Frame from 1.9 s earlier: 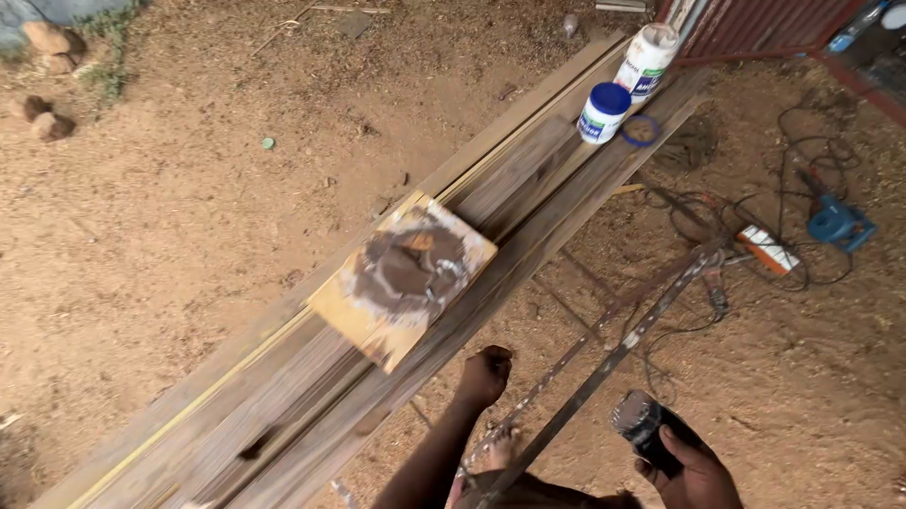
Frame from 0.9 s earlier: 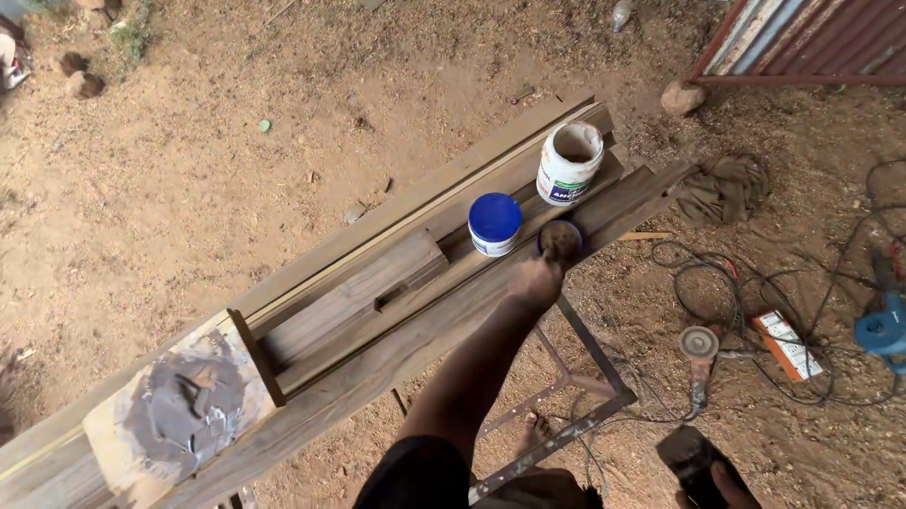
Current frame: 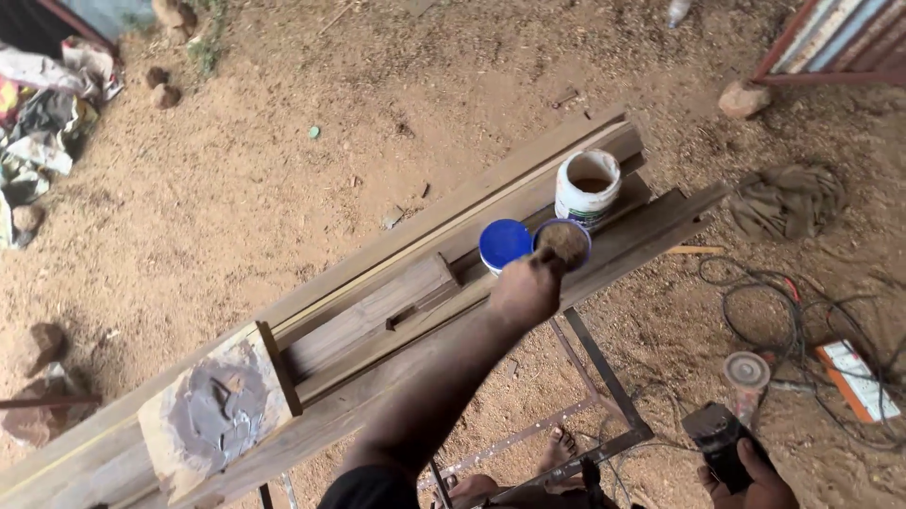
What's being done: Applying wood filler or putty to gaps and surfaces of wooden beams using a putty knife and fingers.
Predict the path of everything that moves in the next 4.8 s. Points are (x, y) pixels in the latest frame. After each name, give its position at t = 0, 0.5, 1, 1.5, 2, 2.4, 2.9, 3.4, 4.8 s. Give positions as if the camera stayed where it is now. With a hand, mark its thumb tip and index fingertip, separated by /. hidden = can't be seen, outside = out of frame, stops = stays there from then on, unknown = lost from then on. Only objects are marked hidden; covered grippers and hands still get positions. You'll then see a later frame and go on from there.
putty knife: (719, 441) (721, 451) (718, 452) (724, 452) (715, 455) (719, 456) (725, 392) (538, 348) hidden
blue jar lid: (562, 245) (584, 205) (578, 158) (572, 157) (562, 155) (574, 158) (587, 99) hidden hidden
short notched wooden beam: (340, 339) (340, 339) (340, 339) (340, 339) (340, 339) (340, 339) (340, 339) (340, 339) (223, 319)
left hand: (547, 285)/(555, 274) (568, 238)/(581, 232) (569, 172)/(567, 179) (547, 176)/(549, 177) (544, 161)/(546, 174) (563, 171)/(542, 168) (576, 227)/(566, 216) (261, 456)/(291, 420) (252, 333)/(241, 291)
right hand: (741, 441)/(727, 425) (746, 451)/(734, 439) (744, 452)/(732, 438) (750, 452)/(738, 441) (742, 455)/(729, 445) (746, 455)/(731, 445) (753, 383)/(737, 374) (542, 336)/(528, 328) unknown

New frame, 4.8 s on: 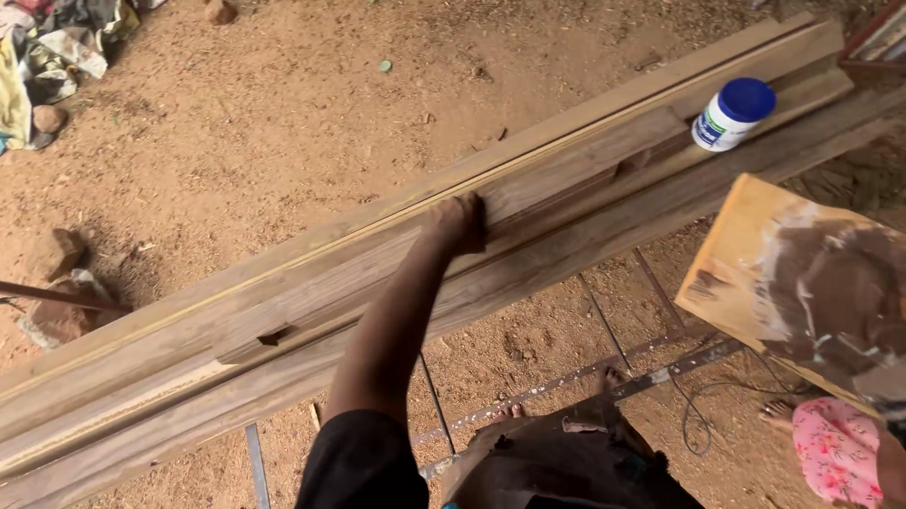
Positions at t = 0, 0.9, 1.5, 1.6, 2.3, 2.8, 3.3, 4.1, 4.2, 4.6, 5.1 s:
putty knife: hidden (835, 333) (572, 211) (575, 207) (536, 243) (532, 220) (526, 223) (698, 348) (677, 347) (710, 379) (718, 370)
mixing board with brown putty: hidden (760, 241) (505, 195) (509, 196) (502, 202) stops
short notched wooden beam: (460, 226) (520, 367) (525, 365) (525, 365) (525, 365) (525, 365) (519, 362) (516, 351) (519, 353) (513, 341) (542, 339)
left hand: (483, 247)/(469, 204) (552, 377)/(555, 324) (439, 472)/(431, 456) (437, 474)/(431, 459) (481, 279)/(490, 274) (480, 282)/(486, 279) (450, 378)/(453, 371) (422, 408)/(418, 393) (478, 391)/(469, 366) (491, 356)/(473, 323) (502, 394)/(492, 316)

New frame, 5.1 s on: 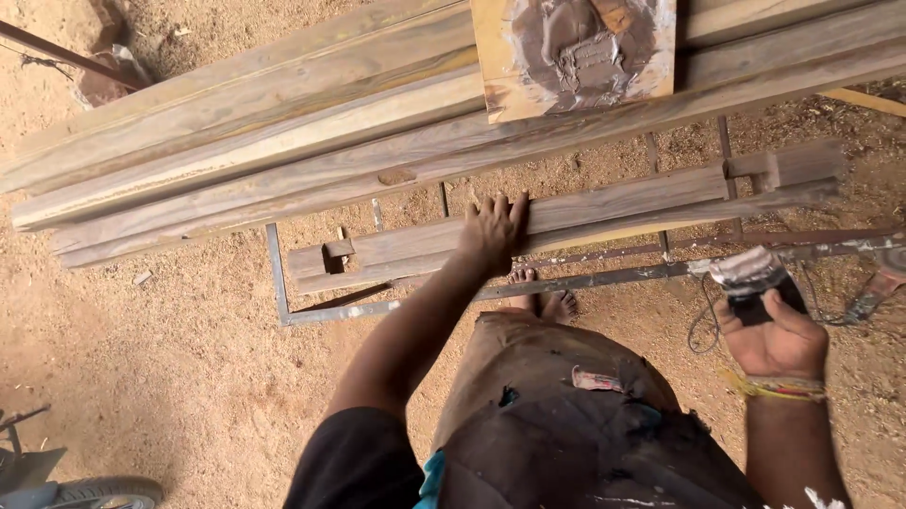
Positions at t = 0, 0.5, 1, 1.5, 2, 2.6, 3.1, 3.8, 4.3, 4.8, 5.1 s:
putty knife: (756, 283) (721, 284) (548, 225) (549, 222) (644, 193) (710, 160) (529, 210) (684, 174) (793, 141) (595, 186) (435, 245)
short notched wooden beam: (569, 219) (566, 209) (543, 217) (523, 217) (528, 221) (540, 211) (535, 209) (537, 217) (536, 223) (532, 212) (504, 216)
left hand: (513, 271)/(520, 190) (509, 243)/(527, 208) (373, 296)/(362, 233) (349, 290)/(353, 252) (362, 297)/(354, 257) (372, 289)/(354, 258) (369, 293)/(350, 256) (375, 293)/(355, 259) (368, 293)/(351, 269) (349, 280)/(356, 255) (347, 296)/(347, 248)
right hand: (769, 293)/(763, 269) (744, 296)/(733, 276) (557, 235)/(538, 228) (574, 239)/(552, 238) (654, 218)/(627, 212) (703, 179)/(713, 179) (536, 217)/(520, 214) (710, 178)/(686, 176) (795, 159)/(759, 142) (585, 199)/(603, 196) (444, 260)/(432, 253)

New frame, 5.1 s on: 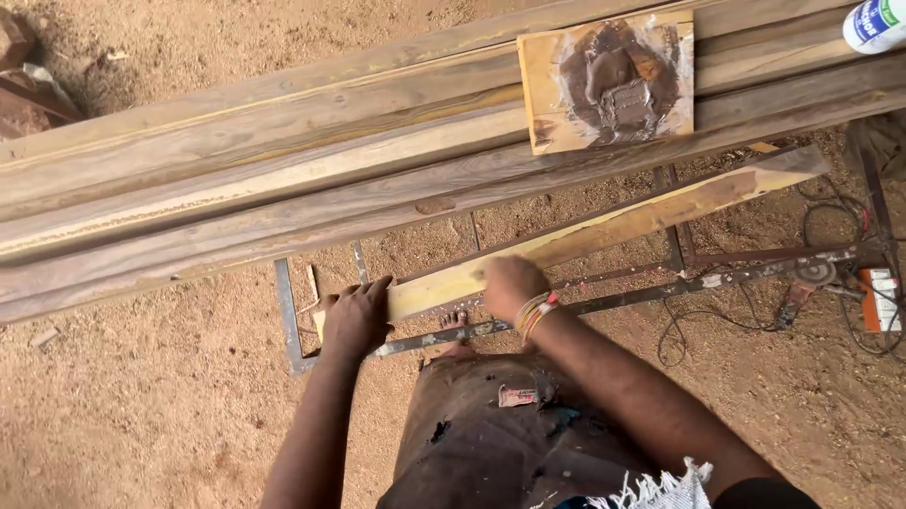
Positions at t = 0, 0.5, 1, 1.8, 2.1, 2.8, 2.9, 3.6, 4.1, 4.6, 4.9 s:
putty knife: (484, 273) (553, 243) (698, 194) (429, 294) (511, 278) (436, 270) (384, 297) (504, 256) (470, 284) (471, 262) (357, 306)
short notched wooden beam: (569, 243) (566, 242) (588, 239) (554, 251) (570, 242) (541, 245) (538, 252) (537, 252) (540, 257) (536, 253) (523, 257)
left hand: (388, 328)/(387, 278) (346, 315)/(317, 293) (330, 303)/(334, 295) (332, 301)/(337, 294) (337, 303)/(344, 295) (327, 297)/(340, 289) (321, 295)/(340, 288) (320, 298)/(342, 290) (320, 300)/(341, 290) (314, 300)/(338, 286) (308, 298)/(342, 285)
right hand: (496, 287)/(479, 281) (558, 260)/(544, 253) (687, 201)/(703, 215) (444, 303)/(438, 301) (521, 305)/(507, 284) (434, 284)/(437, 291) (384, 306)/(388, 302) (498, 272)/(510, 277) (483, 296)/(462, 279) (464, 269)/(477, 273) (356, 324)/(360, 316)

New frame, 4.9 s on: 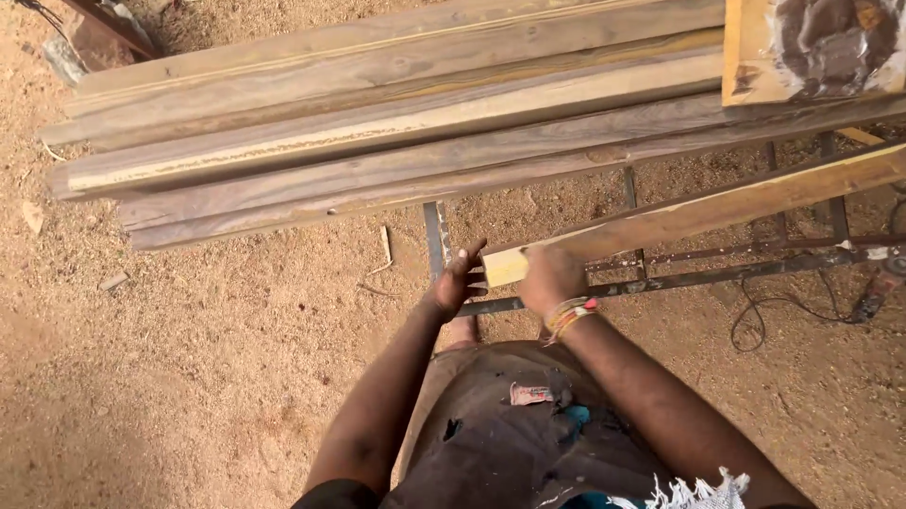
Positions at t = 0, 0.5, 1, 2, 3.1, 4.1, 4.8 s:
putty knife: (528, 254) (525, 279) (623, 239) (713, 227) (804, 285) (811, 221) (801, 222)
short notched wooden beam: (715, 209) (712, 216) (712, 212) (724, 215) (723, 203) (681, 218) (681, 218)
left hand: (463, 248)/(483, 239) (465, 249)/(485, 242) (466, 250)/(484, 245) (464, 253)/(486, 248) (514, 293)/(491, 252) (498, 299)/(473, 249) (499, 301)/(471, 252)
right hand: (529, 273)/(528, 265) (539, 292)/(521, 283) (635, 254)/(623, 245) (709, 236)/(709, 223) (811, 290)/(807, 277) (802, 238)/(819, 214) (806, 234)/(800, 209)

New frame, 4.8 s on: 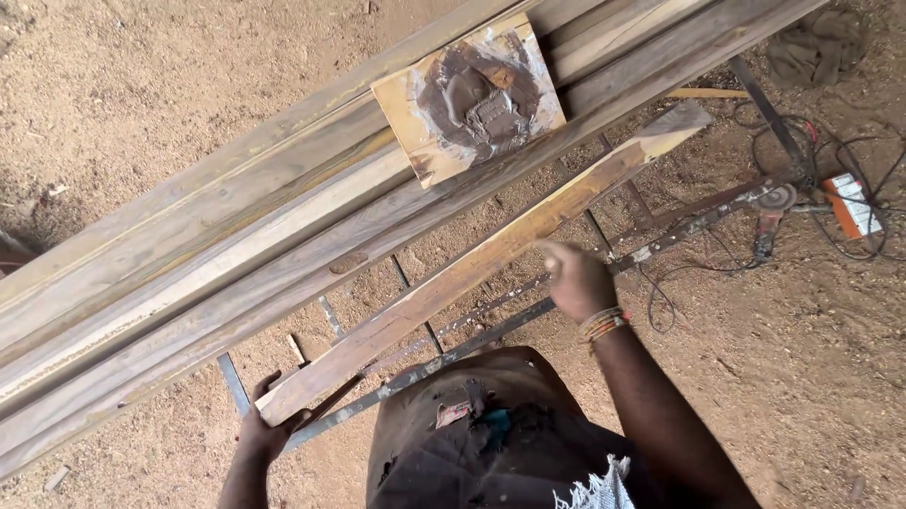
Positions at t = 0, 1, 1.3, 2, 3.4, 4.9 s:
putty knife: (546, 252) (580, 228) (531, 276) (533, 287) (633, 132) (691, 132)
short notched wooden beam: (488, 259) (490, 246) (492, 249) (490, 259) (475, 257) (481, 282)
left hand: (312, 413)/(278, 373) (297, 418)/(265, 373) (299, 415)/(266, 371) (300, 422)/(266, 380) (293, 424)/(261, 387) (305, 427)/(268, 390)
right hand: (553, 262)/(543, 239) (568, 245)/(589, 214) (526, 290)/(527, 261) (516, 304)/(528, 265) (637, 154)/(642, 147) (686, 131)/(686, 132)

